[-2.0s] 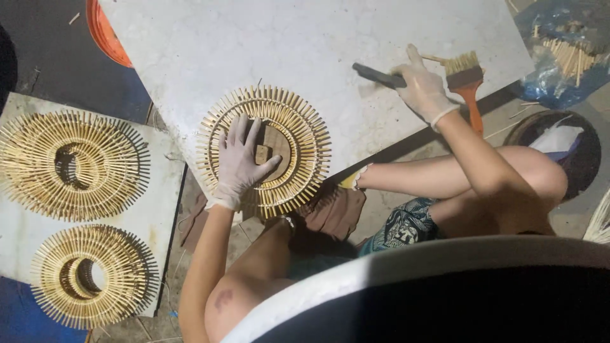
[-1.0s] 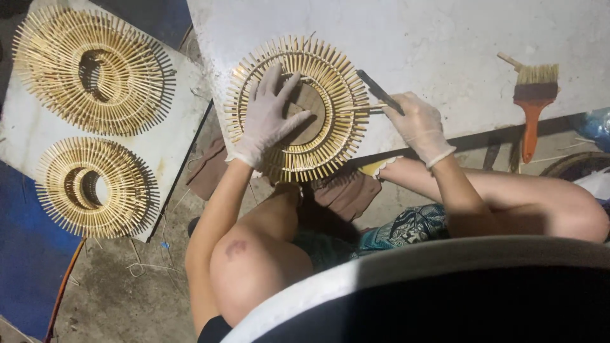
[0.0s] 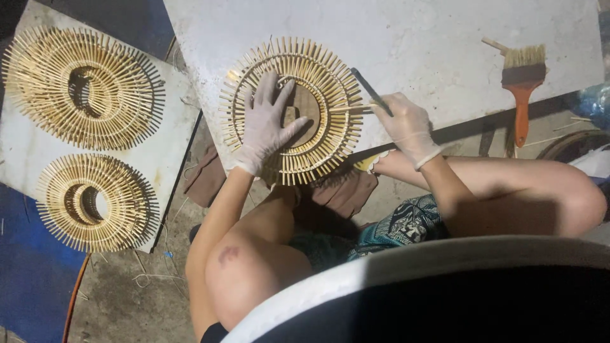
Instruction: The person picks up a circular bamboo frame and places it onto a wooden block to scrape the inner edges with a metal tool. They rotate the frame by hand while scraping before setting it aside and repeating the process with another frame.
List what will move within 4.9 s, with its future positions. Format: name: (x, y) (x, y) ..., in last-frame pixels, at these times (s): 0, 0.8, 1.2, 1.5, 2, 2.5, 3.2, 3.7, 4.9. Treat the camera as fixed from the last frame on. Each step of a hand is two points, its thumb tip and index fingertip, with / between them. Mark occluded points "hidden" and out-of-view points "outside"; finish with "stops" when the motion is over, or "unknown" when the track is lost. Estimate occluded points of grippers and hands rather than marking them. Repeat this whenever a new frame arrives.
flat dark metal tool: (389, 112) (390, 116) (385, 117) (386, 112) (385, 120) (383, 118) (384, 127) (396, 121) (389, 121)
left hand: (305, 118)/(285, 76) (302, 115)/(268, 76) (305, 121)/(285, 78) (305, 115)/(279, 81) (306, 116)/(289, 74) (305, 116)/(289, 78) (308, 121)/(289, 75) (305, 111)/(272, 76) (310, 115)/(290, 70)
right hand: (374, 108)/(379, 101) (376, 108)/(380, 100) (372, 113)/(376, 103) (373, 105)/(377, 98) (372, 111)/(375, 104) (372, 109)/(375, 103) (373, 120)/(376, 111) (383, 113)/(389, 109) (379, 112)/(381, 105)

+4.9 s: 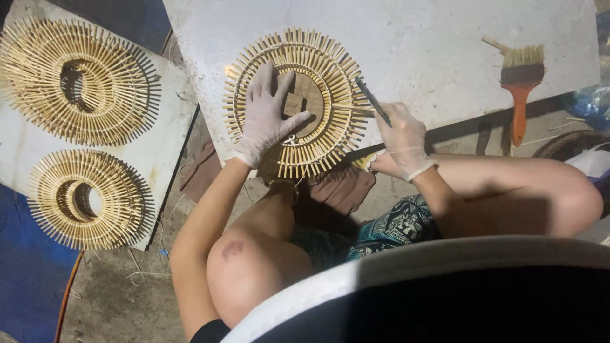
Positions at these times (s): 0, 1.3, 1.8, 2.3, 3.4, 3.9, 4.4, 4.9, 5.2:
flat dark metal tool: (388, 122) (394, 146) (389, 132) (403, 74) (398, 94) (396, 108) (386, 135) (386, 133) (376, 142)
thin bamboo sticks: (366, 111) (402, 139) (399, 118) (383, 67) (363, 86) (364, 98) (398, 109) (396, 111) (378, 116)
left hand: (309, 116)/(289, 71) (304, 115)/(282, 75) (306, 112)/(285, 74) (306, 111)/(286, 73) (300, 104)/(265, 68) (307, 109)/(289, 64) (308, 118)/(286, 68) (305, 113)/(287, 70) (306, 110)/(287, 68)
right hand: (378, 113)/(380, 105) (372, 115)/(360, 126) (370, 88)/(360, 113) (381, 78)/(376, 74) (372, 84)/(372, 77) (368, 100)/(367, 88) (372, 93)/(360, 120) (374, 89)/(361, 119) (368, 92)/(354, 119)

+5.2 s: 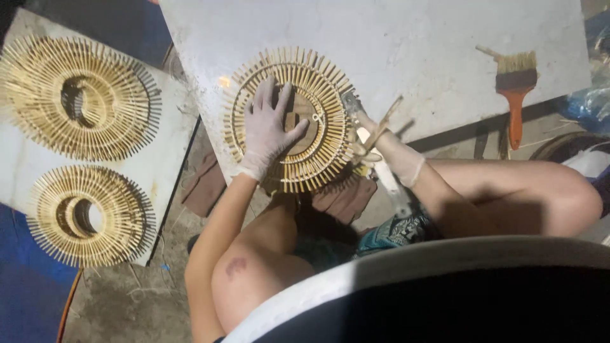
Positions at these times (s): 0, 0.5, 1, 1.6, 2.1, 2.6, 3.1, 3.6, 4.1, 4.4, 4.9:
circular bamboo frame: (291, 119) (294, 114) (297, 111) (298, 110) (298, 109) (299, 110) (302, 106) (302, 106) (293, 110) stops
flat dark metal tool: (377, 154) (396, 100) (391, 103) (385, 101) (390, 147) (387, 151) (403, 169) (395, 149) (412, 95) (406, 103) (406, 120)
thin bamboo sticks: (379, 129) (381, 84) (368, 91) (372, 89) (397, 127) (390, 137) (391, 168) (352, 131) (367, 91) (366, 100) (391, 123)
round wooden block: (289, 122) (292, 117) (296, 113) (297, 113) (298, 112) (299, 112) (298, 106) (298, 106) (290, 112) (294, 116) (294, 115)
left hand: (308, 123)/(289, 82) (310, 124)/(287, 79) (313, 113)/(281, 78) (313, 112)/(281, 77) (313, 116)/(299, 77) (315, 116)/(300, 77) (355, 133)/(358, 127) (324, 124)/(333, 115) (302, 116)/(281, 83) (301, 126)/(288, 93) (302, 124)/(287, 92)
right hand: (369, 106)/(356, 132) (382, 98)/(375, 93) (369, 91)/(374, 87) (371, 84)/(376, 83) (377, 94)/(366, 122) (372, 100)/(360, 124) (402, 128)/(382, 137) (375, 146)/(370, 131) (391, 95)/(393, 90) (382, 99)/(380, 91) (392, 116)/(387, 116)

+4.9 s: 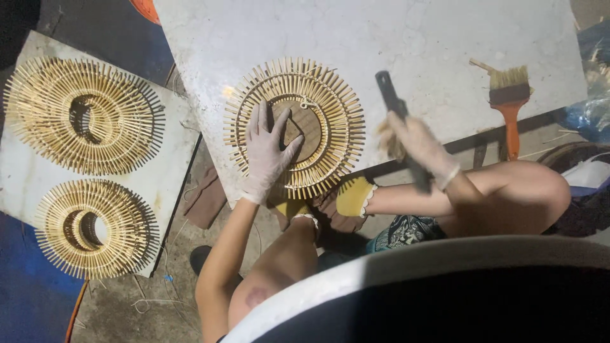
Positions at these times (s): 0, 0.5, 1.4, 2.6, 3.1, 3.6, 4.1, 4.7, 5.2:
flat dark metal tool: (403, 131) (382, 152) (395, 104) (394, 158) (396, 161) (392, 149) (396, 146) (395, 132) (392, 151)
thin bamboo sticks: (389, 135) (405, 136) (363, 119) (401, 152) (404, 155) (378, 145) (354, 139) (366, 128) (381, 148)
left hand: (301, 138)/(285, 108) (303, 136)/(285, 104) (310, 138)/(286, 107) (316, 147)/(296, 104) (317, 143)/(296, 106) (342, 156)/(316, 114) (326, 144)/(326, 128) (309, 139)/(289, 100) (313, 140)/(292, 107)
right hand: (390, 128)/(385, 127) (370, 124)/(361, 150) (376, 96)/(395, 92) (379, 140)/(369, 157) (372, 138)/(357, 156) (378, 135)/(371, 146) (374, 142)/(374, 137) (378, 125)/(384, 117) (379, 127)/(364, 142)

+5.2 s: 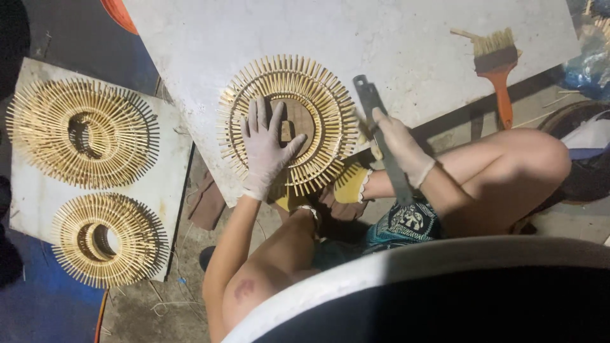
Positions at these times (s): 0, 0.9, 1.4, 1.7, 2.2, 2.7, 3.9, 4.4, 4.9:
flat dark metal tool: (383, 140) (376, 147) (387, 110) (381, 112) (385, 153) (382, 141) (372, 105) (383, 140) (381, 144)
thin bamboo sticks: (372, 138) (367, 150) (351, 114) (352, 110) (368, 152) (371, 147) (347, 105) (362, 127) (368, 134)
left hand: (302, 135)/(278, 102) (299, 130)/(272, 104) (296, 132)/(273, 96) (296, 128)/(270, 97) (296, 129)/(265, 94) (298, 130)/(271, 95) (292, 130)/(265, 98) stops
right hand: (368, 117)/(354, 133) (359, 118)/(346, 136) (369, 112)/(372, 106) (366, 109)/(371, 102) (366, 125)/(358, 140) (362, 119)/(358, 141) (362, 105)/(366, 97) (361, 125)/(351, 130) (362, 124)/(350, 137)

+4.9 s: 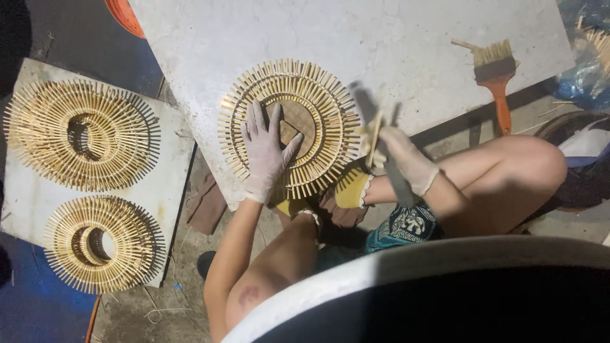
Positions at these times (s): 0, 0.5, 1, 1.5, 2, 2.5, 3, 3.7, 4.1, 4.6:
flat dark metal tool: (386, 148) (381, 145) (383, 113) (384, 116) (386, 126) (381, 123) (384, 115) (381, 92) (368, 92) (390, 123)
thin bamboo sticks: (374, 138) (374, 135) (355, 108) (351, 114) (358, 125) (376, 114) (387, 105) (375, 81) (362, 84) (388, 118)
right hand: (368, 128)/(356, 140) (368, 130)/(361, 146) (372, 110)/(377, 102) (369, 112)/(366, 105) (370, 124)/(374, 115) (366, 106)/(357, 122) (366, 100)/(360, 117) (360, 74)/(358, 98) (342, 79)/(348, 104) (370, 101)/(372, 124)

